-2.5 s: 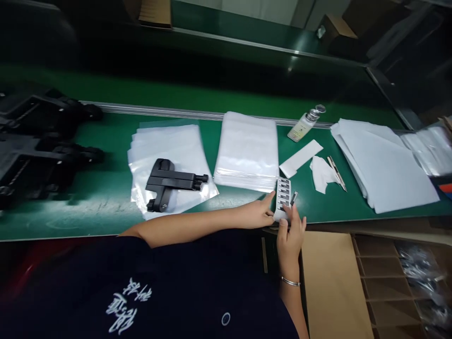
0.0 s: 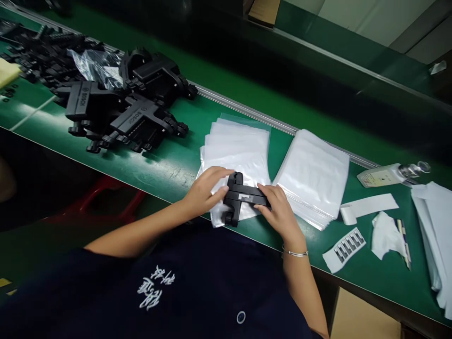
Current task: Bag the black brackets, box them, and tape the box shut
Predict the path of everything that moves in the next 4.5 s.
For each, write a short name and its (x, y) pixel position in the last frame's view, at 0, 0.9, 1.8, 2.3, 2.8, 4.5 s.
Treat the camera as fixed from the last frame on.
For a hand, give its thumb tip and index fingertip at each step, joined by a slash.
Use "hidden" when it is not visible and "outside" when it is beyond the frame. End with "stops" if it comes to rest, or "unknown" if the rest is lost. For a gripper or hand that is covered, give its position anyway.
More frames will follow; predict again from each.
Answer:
black plastic bracket: (242, 196) (308, 205) (278, 219) (265, 225) (237, 245) (246, 227)
small sticker label: (244, 197) hidden hidden (271, 224) (246, 237) hidden
clear plastic bag: (237, 174) (237, 174) (237, 178) (237, 181) (220, 235) (268, 245)
left hand: (224, 187)/(232, 174) (228, 227)/(230, 223) (239, 202)/(236, 203) (239, 202)/(238, 206) (227, 208)/(242, 196) (272, 237)/(297, 233)
right hand: (256, 206)/(257, 185) (321, 220)/(311, 206) unknown

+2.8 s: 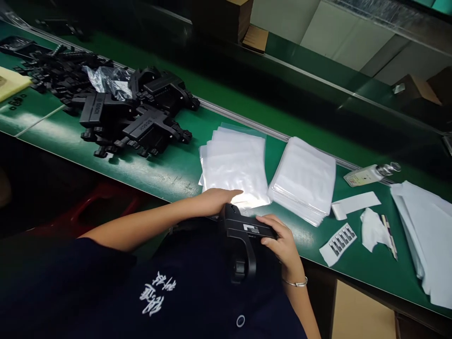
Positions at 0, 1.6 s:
black plastic bracket: (244, 235) (252, 216)
clear plastic bag: (222, 235) (271, 236)
left hand: (230, 206)/(243, 195) (275, 222)/(296, 218)

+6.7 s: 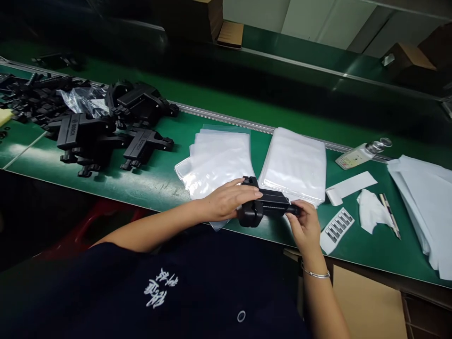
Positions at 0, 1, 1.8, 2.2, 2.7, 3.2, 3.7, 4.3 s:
black plastic bracket: (261, 204) (240, 192) (240, 187) (233, 172) (255, 198) (253, 193) (245, 192) (228, 197)
left hand: (246, 212)/(259, 199) (228, 179)/(231, 171) (223, 171)/(229, 167) (213, 154)/(222, 161) (248, 198)/(257, 165) (244, 206)/(255, 171) (221, 176)/(236, 181) (233, 174)/(240, 176)
right hand: (289, 214)/(293, 204) (275, 210)/(272, 198) (278, 192)/(260, 192) (243, 218)/(238, 201) unknown

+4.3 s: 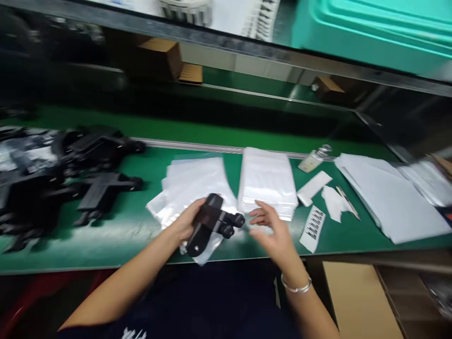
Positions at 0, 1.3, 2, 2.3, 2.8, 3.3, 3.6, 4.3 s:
black plastic bracket: (210, 223) (218, 209) (218, 209) (222, 207) (219, 216) (219, 217) (219, 217) (230, 219)
white label sheet: (313, 228) (307, 240) (305, 228) (319, 227) stops
small sticker label: hidden (314, 245) (320, 222) (297, 215) (226, 217) (225, 218) (224, 218) hidden
left hand: (211, 198)/(219, 199) (314, 250)/(316, 241) (297, 242)/(299, 221) (216, 199)/(222, 189) (213, 217)/(219, 199) (213, 217)/(218, 200) (213, 218)/(217, 199) (228, 228)/(231, 222)
right hand: (256, 224)/(259, 204) (322, 252)/(321, 247) (317, 239)/(319, 225) (305, 217)/(302, 216) (232, 211)/(233, 219) (231, 213)/(231, 221) (230, 214)/(231, 222) (238, 222)/(237, 206)

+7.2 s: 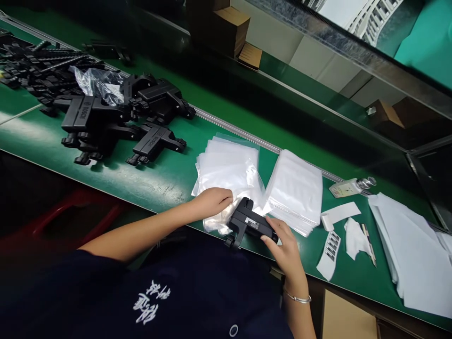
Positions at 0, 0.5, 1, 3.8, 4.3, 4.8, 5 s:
black plastic bracket: (249, 223) (262, 206) (251, 227) hidden hidden hidden hidden
black plastic bracket: (86, 114) (86, 114) (86, 114) (86, 114) (107, 107) (235, 194) (242, 206)
clear plastic bag: (230, 201) (246, 215) (263, 238) hidden hidden hidden hidden
left hand: (231, 200)/(228, 208) (254, 213)/(247, 217) (275, 239)/(288, 227) (183, 150)/(190, 147) (102, 109)/(102, 107) (229, 196)/(240, 186) (236, 189)/(241, 188)
right hand: (264, 234)/(264, 216) (270, 222)/(275, 212) unknown

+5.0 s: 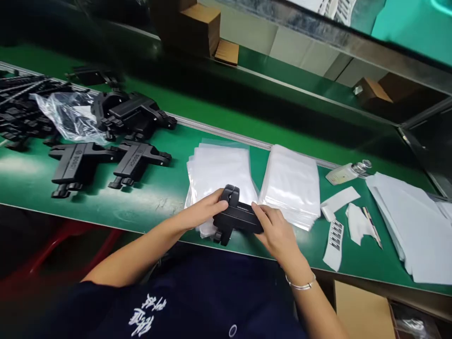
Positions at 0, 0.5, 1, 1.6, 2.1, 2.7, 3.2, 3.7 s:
black plastic bracket: (237, 216) (249, 216) (263, 222) (248, 230) (240, 215) (248, 208) (249, 207) (237, 192)
left hand: (226, 200)/(233, 196) (242, 213)/(239, 198) (251, 234)/(259, 198) (244, 215)/(244, 201) (233, 212)/(227, 192) (232, 193)/(234, 185) (239, 199)/(238, 184) (217, 168)/(229, 178)
right hand: (254, 230)/(252, 207) (279, 217)/(273, 217) (290, 231)/(297, 220) (282, 251)/(278, 239) (290, 217)/(273, 207) (276, 213)/(270, 208) (277, 209)/(270, 213) (248, 241)/(244, 221)

